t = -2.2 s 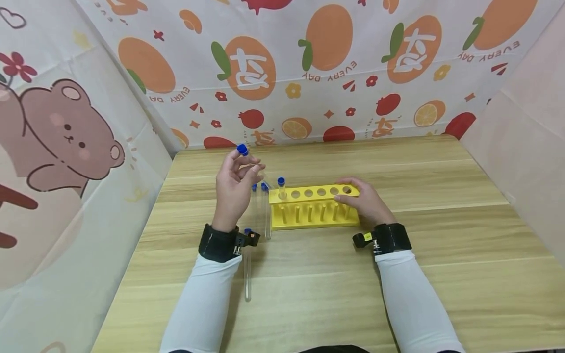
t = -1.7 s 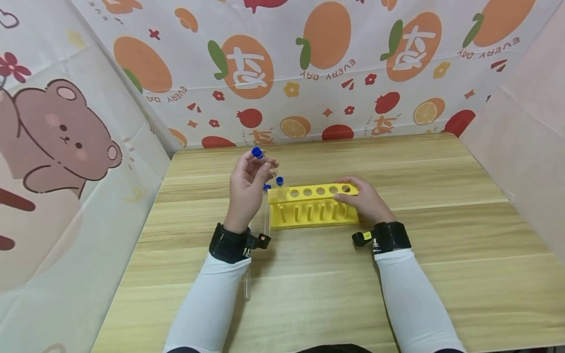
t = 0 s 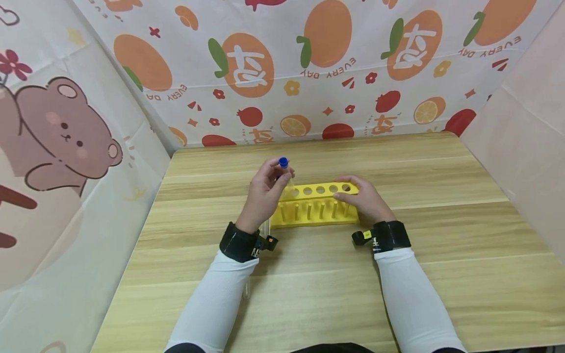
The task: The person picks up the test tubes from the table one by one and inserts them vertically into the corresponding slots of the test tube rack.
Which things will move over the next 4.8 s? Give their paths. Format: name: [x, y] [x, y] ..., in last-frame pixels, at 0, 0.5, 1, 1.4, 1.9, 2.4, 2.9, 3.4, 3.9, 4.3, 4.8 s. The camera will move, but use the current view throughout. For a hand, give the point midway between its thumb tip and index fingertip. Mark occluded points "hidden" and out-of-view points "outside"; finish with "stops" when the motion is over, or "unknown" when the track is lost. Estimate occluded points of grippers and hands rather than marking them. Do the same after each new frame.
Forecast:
clear test tube with blue cap: [290, 180] [292, 184] [293, 186] [293, 188] [294, 189] [294, 191] [293, 193] [294, 195] stops
left hand: [275, 168] [280, 173] [281, 176] [280, 177] [280, 178] [280, 180] [280, 184] [281, 187] [281, 186] [281, 187] [272, 179]

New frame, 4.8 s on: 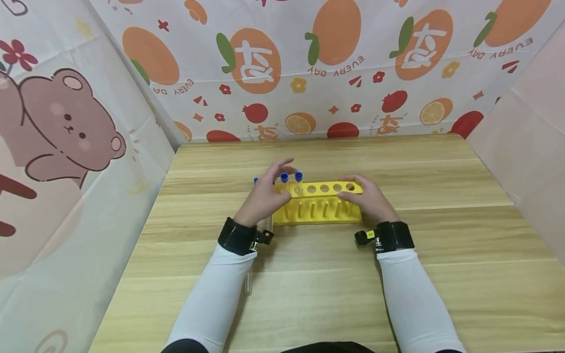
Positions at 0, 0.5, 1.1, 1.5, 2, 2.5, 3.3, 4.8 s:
clear test tube with blue cap: [256, 181] [256, 181] [256, 181] [258, 205] [257, 204] [255, 205] [254, 207] [247, 182]
left hand: [277, 176] [243, 164] [242, 182] [242, 191] [243, 195] [241, 196] [239, 194] [232, 172]

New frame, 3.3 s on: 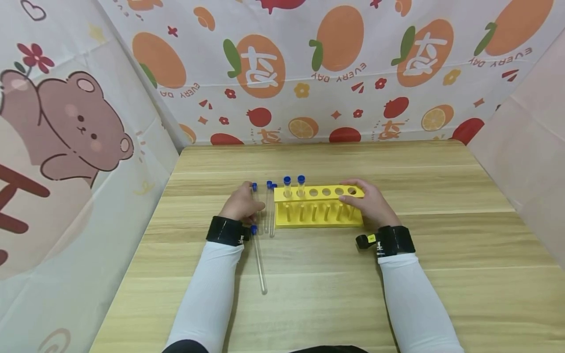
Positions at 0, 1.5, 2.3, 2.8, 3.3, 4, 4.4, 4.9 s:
clear test tube with blue cap: [257, 208] [252, 183] [255, 168] [262, 166] [260, 158] [273, 163] [282, 170] [293, 172]
left hand: [242, 196] [236, 173] [243, 160] [249, 160] [248, 155] [261, 159] [269, 165] [284, 168]

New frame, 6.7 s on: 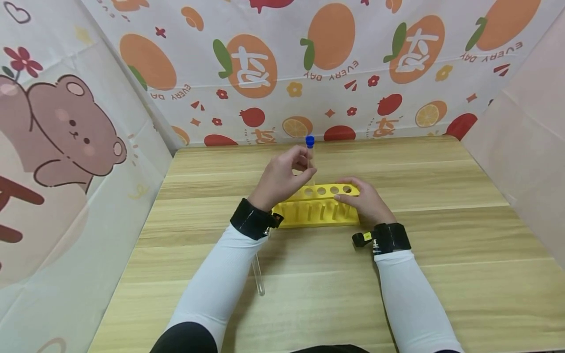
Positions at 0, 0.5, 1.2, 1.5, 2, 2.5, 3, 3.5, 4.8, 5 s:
clear test tube with blue cap: [310, 166] [308, 170] [306, 173] [306, 174] [306, 174] [307, 176] [304, 174] [303, 174] [305, 178] [305, 179]
left hand: [299, 166] [298, 170] [295, 174] [294, 174] [294, 175] [293, 177] [291, 158] [291, 158] [293, 164] [294, 165]

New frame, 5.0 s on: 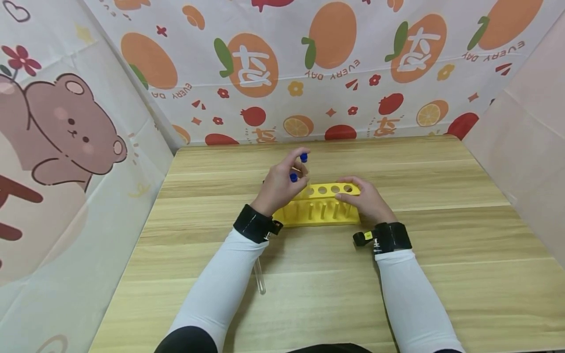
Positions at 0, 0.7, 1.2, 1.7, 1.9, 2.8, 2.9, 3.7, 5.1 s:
clear test tube with blue cap: [306, 178] [307, 181] [307, 183] [308, 186] [309, 187] [309, 192] stops
left hand: [295, 164] [297, 167] [297, 168] [299, 169] [298, 170] [299, 175] [301, 175] [298, 182] [297, 182]

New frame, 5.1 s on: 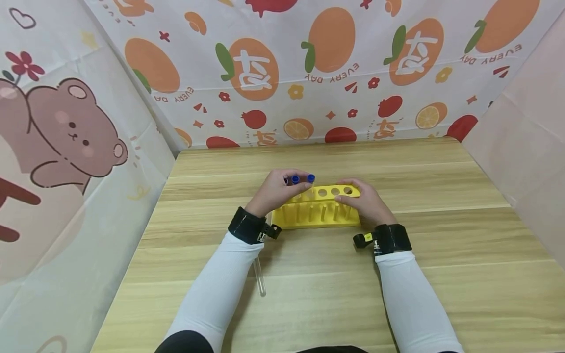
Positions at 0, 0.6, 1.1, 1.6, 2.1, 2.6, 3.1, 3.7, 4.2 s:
left hand: [297, 183] [297, 182] [293, 178] [291, 177] [290, 184] [286, 186] [264, 189] [245, 201] [241, 224]

